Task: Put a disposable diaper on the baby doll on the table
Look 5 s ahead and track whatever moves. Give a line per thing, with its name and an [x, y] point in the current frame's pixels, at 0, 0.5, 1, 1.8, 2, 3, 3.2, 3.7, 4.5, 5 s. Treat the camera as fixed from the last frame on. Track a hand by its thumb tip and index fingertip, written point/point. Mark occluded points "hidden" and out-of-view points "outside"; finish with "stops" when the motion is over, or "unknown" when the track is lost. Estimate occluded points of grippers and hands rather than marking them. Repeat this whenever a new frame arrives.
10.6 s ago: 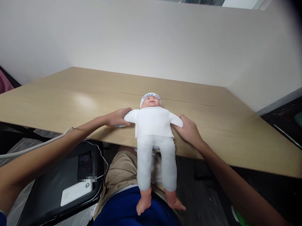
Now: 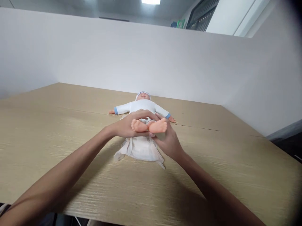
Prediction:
white disposable diaper: [142, 144] [141, 142] [141, 142] [144, 120] [144, 118] [143, 124] [142, 126] stops
left hand: [153, 137]/[159, 123] [115, 143]/[131, 140] [121, 143]/[133, 143] [138, 112]/[135, 114] [139, 105]/[139, 108] [136, 107]/[133, 116] [135, 110]/[132, 119] [157, 115]/[154, 113] [158, 129]/[155, 117] [157, 130]/[156, 114]
right hand: [151, 132]/[156, 115] [165, 144]/[155, 141] [164, 140]/[154, 140] [157, 115]/[153, 117] [155, 109]/[153, 112] [153, 113]/[151, 118] [156, 117]/[156, 121] [166, 132]/[169, 132] [162, 133]/[168, 135] [159, 117]/[163, 123]

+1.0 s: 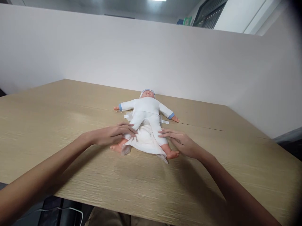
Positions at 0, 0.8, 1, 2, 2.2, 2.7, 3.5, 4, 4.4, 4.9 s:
white disposable diaper: [145, 137] [148, 116] [148, 115] [146, 121] [146, 123] stops
left hand: [126, 138]/[137, 138] [143, 109]/[139, 110] [144, 102]/[143, 105] [140, 104]/[137, 113] [139, 107]/[136, 116] [161, 112]/[159, 110] [161, 127]/[159, 114] [161, 127]/[160, 112] [159, 126]/[160, 108] [162, 122]/[162, 106]
right hand: [168, 137]/[158, 137] [161, 112]/[157, 115] [159, 106]/[157, 110] [157, 110]/[155, 115] [161, 114]/[160, 118] [169, 130]/[173, 130] [166, 131]/[171, 133] [163, 114]/[167, 121] [156, 112]/[157, 117] [162, 124]/[156, 114]

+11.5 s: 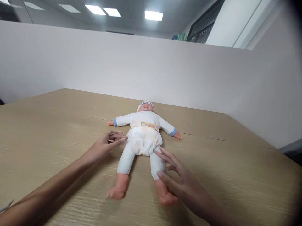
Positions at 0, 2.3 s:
baby doll in white outfit: [144, 131] outside
white disposable diaper: [143, 139] outside
left hand: [125, 138]/[123, 134] outside
right hand: [159, 171]/[159, 151] outside

